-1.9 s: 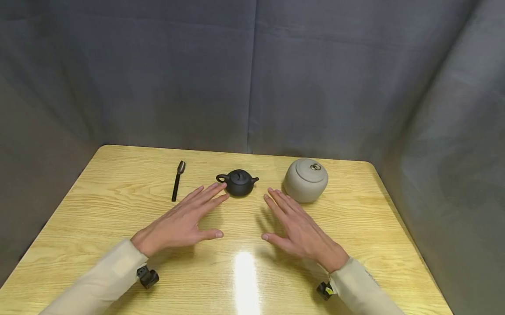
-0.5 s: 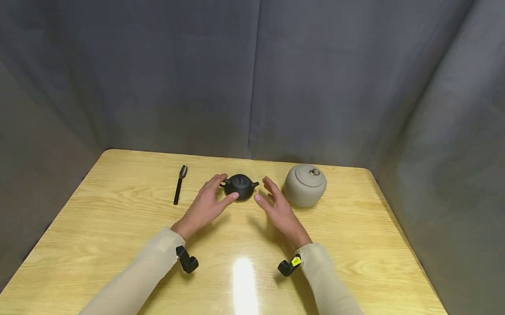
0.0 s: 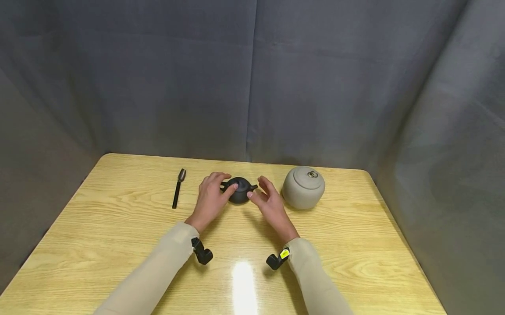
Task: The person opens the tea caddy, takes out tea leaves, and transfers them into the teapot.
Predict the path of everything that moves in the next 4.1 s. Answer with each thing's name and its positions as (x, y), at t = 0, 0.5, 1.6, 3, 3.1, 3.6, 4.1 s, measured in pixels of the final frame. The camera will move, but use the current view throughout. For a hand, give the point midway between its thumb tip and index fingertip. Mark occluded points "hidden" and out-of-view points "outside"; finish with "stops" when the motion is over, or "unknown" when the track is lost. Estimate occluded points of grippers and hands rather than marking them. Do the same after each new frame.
black teapot lid: (239, 183) (239, 183) (241, 182) (237, 178) (235, 178) (221, 182) (212, 193)
left hand: (237, 179) (240, 181) (242, 179) (238, 176) (236, 176) (223, 180) (214, 189)
right hand: (256, 182) (248, 185) stops

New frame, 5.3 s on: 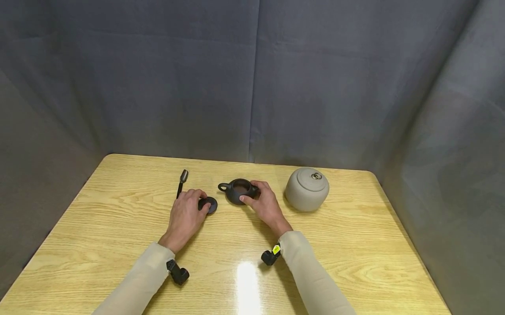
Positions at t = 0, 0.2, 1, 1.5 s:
left hand: (212, 199) (213, 195) (247, 193) (268, 188)
right hand: (247, 187) (249, 184) (284, 176) (307, 172)

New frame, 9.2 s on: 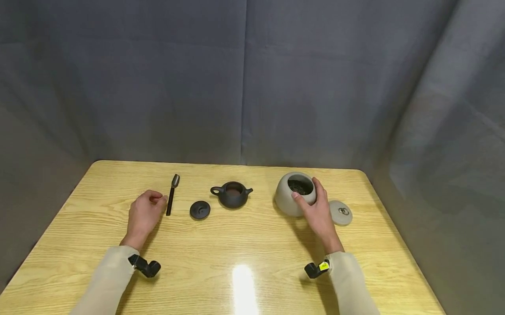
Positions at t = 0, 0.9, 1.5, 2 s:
black tea scoop: (172, 194) (164, 192) (160, 176) (212, 183)
left hand: (171, 195) (163, 198) (156, 179) (206, 183)

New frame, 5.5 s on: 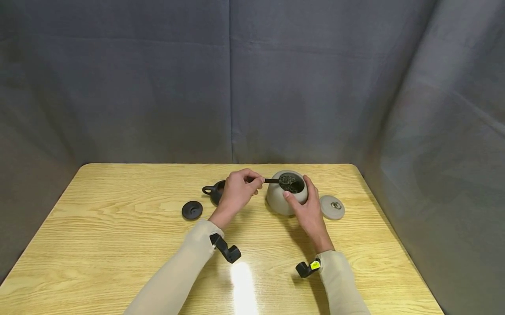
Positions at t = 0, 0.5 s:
black tea scoop: (271, 180) (254, 177)
left hand: (265, 178) (247, 176)

